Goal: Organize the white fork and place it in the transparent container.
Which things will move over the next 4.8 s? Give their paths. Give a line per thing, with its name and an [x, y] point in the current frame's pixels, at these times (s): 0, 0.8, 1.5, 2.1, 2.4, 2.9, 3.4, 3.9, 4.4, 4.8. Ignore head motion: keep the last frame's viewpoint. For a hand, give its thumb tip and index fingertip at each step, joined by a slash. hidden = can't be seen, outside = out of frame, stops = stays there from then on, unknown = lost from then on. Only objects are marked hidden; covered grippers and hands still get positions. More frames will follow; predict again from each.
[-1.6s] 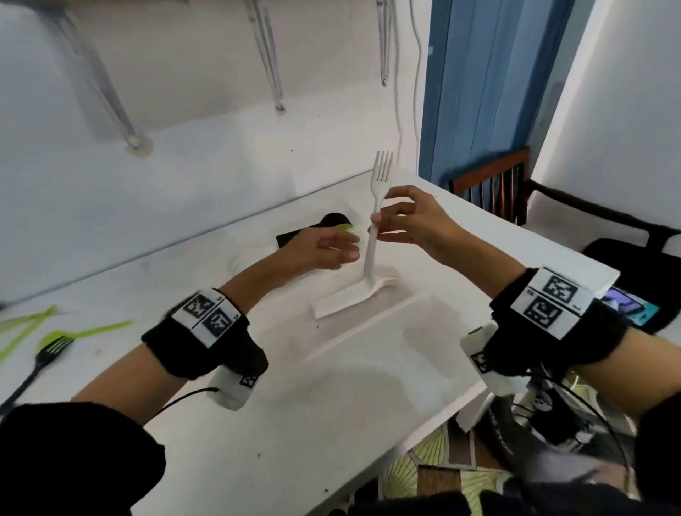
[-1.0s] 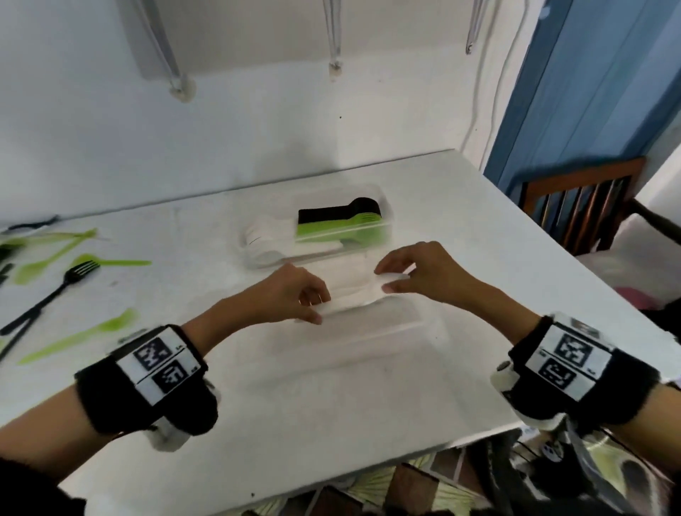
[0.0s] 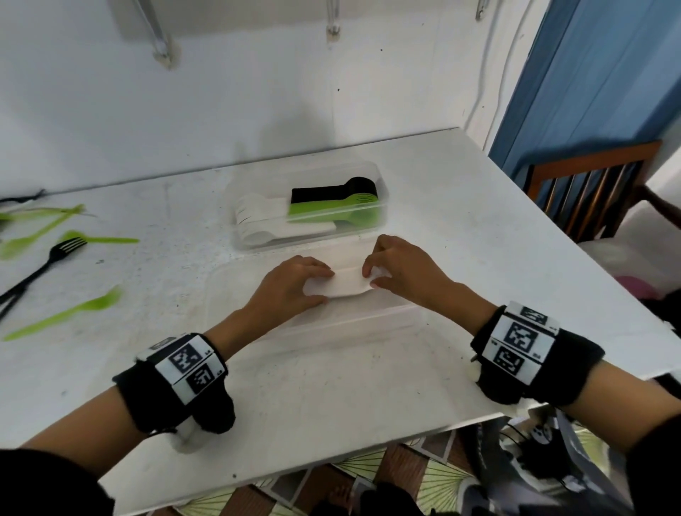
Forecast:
stack of white plastic forks: [346, 285] [332, 290] hidden hidden hidden hidden hidden hidden hidden hidden
left hand: [326, 298]/[332, 272] [299, 278]/[303, 263] outside outside outside outside outside outside outside outside
right hand: [370, 283]/[364, 274] [329, 267]/[318, 254] outside outside outside outside outside outside outside outside

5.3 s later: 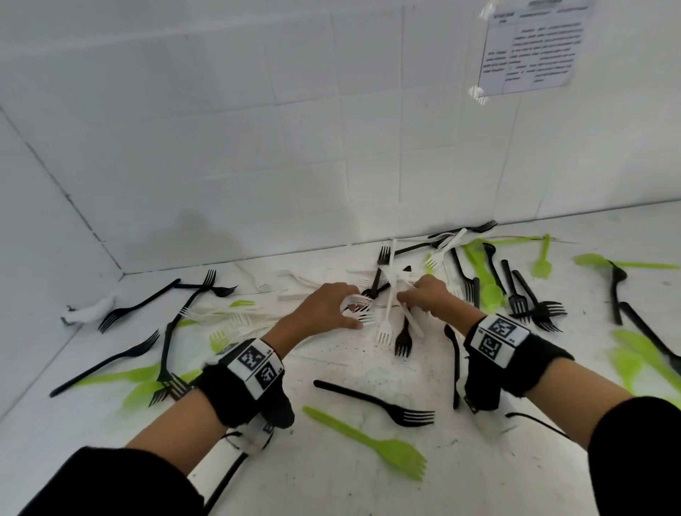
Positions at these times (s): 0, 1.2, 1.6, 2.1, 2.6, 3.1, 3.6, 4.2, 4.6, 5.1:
bunch of white plastic forks: [402, 291] [387, 294] [422, 246] [462, 262] [449, 287] [468, 216] [446, 245] [446, 236] [440, 205] [394, 251]
left hand: [364, 326]/[361, 301] [349, 304]/[337, 306] [350, 338]/[347, 321] [358, 326]/[355, 305] [397, 283]/[394, 260] [418, 307]/[422, 296] [421, 269]/[405, 263] [386, 253]/[372, 256] [371, 280]/[349, 273] [343, 234]/[349, 238]
right hand: [398, 296]/[410, 301] [387, 306]/[384, 288] [408, 240]/[409, 245] [455, 276]/[461, 268] [458, 296]/[454, 290] [454, 222]/[470, 233] [454, 252]/[444, 246] [445, 245]/[447, 237] [435, 214]/[450, 206] [410, 257]/[402, 254]

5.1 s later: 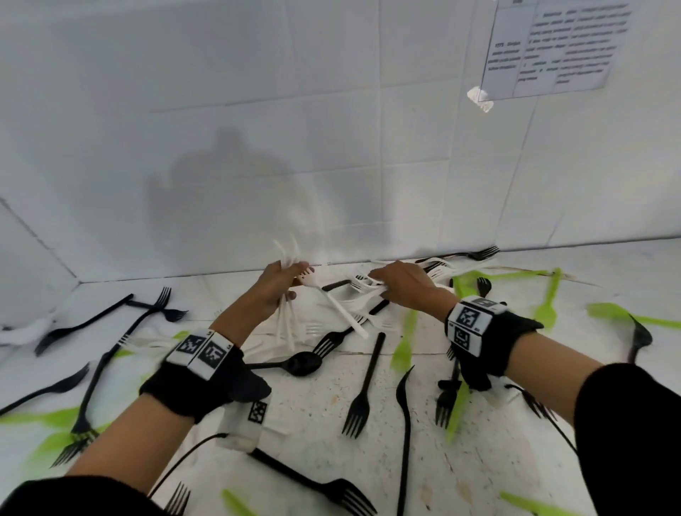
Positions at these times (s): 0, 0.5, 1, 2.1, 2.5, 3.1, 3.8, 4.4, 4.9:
bunch of white plastic forks: [368, 283] [387, 285] [510, 244] outside outside outside outside outside outside
left hand: [305, 263]/[311, 269] [330, 257]/[332, 253] [402, 347]/[398, 322] [533, 449]/[519, 434] outside outside outside outside outside
right hand: [385, 292]/[378, 286] [394, 301]/[384, 282] [503, 267]/[518, 271] [574, 505]/outside outside outside outside outside outside

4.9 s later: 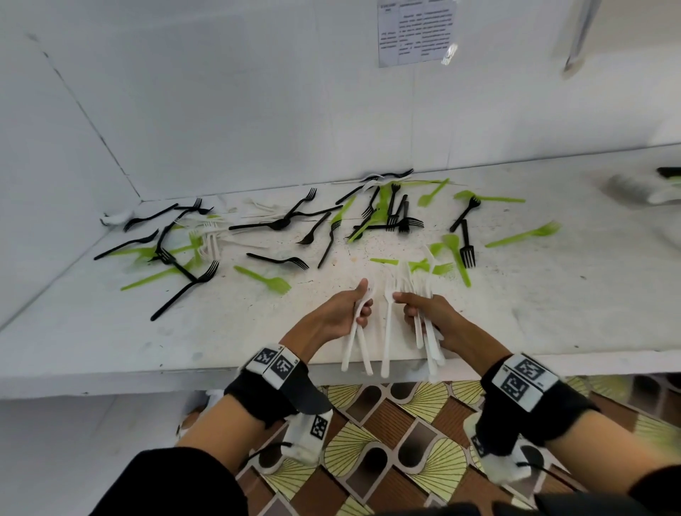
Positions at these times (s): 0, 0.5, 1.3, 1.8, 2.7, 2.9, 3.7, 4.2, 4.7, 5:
bunch of white plastic forks: [389, 325] [388, 325] [390, 328] [396, 328] [383, 323] [378, 321] [379, 314] [353, 303] [382, 326] [377, 325]
left hand: [366, 279]/[371, 296] [375, 289]/[373, 291] [381, 284]/[390, 289] [386, 288]/[384, 290] [372, 286]/[375, 283] [363, 287]/[369, 278] [364, 274]/[349, 281] [339, 277]/[337, 268] [373, 275]/[382, 279] [367, 286]/[373, 276]
right hand: [392, 296]/[399, 301] [392, 298]/[406, 306] [389, 302]/[405, 314] [391, 300]/[405, 313] [387, 297]/[396, 309] [392, 295]/[390, 302] [392, 303]/[393, 308] [411, 282]/[411, 288] [373, 301]/[386, 307] [380, 292]/[391, 305]

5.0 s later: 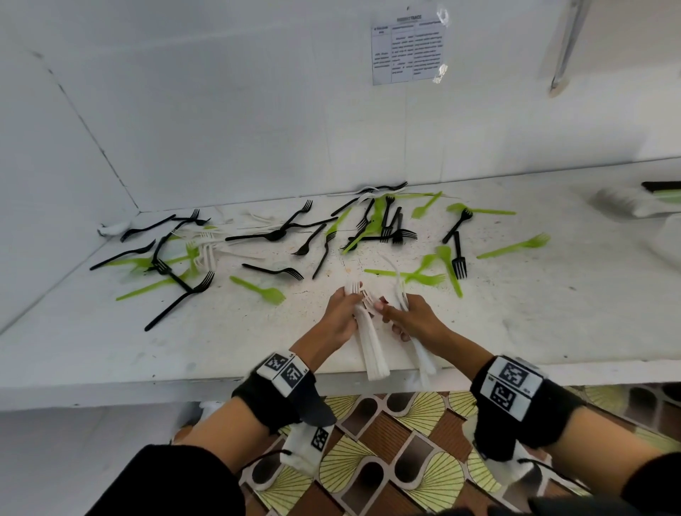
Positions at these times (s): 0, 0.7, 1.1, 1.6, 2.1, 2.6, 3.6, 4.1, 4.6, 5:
left hand: [360, 297]/[366, 286] [364, 297]/[368, 298] [364, 299]/[365, 297] [371, 292]/[370, 296] [354, 287]/[357, 291] [349, 294]/[349, 294] [351, 293]/[355, 300] [332, 288]/[350, 298] [345, 296]/[351, 298] [339, 292]/[350, 289]
right hand: [373, 303]/[384, 315] [370, 303]/[366, 306] [375, 294]/[383, 304] [372, 299]/[365, 308] [388, 280]/[389, 295] [387, 293]/[383, 298] [356, 324]/[362, 312] [362, 316]/[364, 309] [359, 314]/[360, 309] [358, 315]/[359, 306]

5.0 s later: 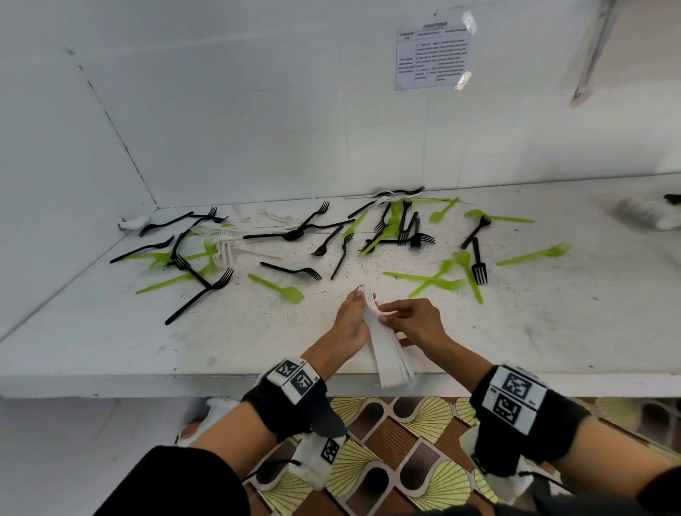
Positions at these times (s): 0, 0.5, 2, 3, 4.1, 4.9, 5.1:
bunch of white plastic forks: [383, 340] [379, 327] outside outside outside outside outside
left hand: [360, 293]/[370, 291] [376, 291]/[371, 274] outside outside outside outside outside
right hand: [380, 317]/[380, 308] [375, 305]/[374, 318] outside outside outside outside outside

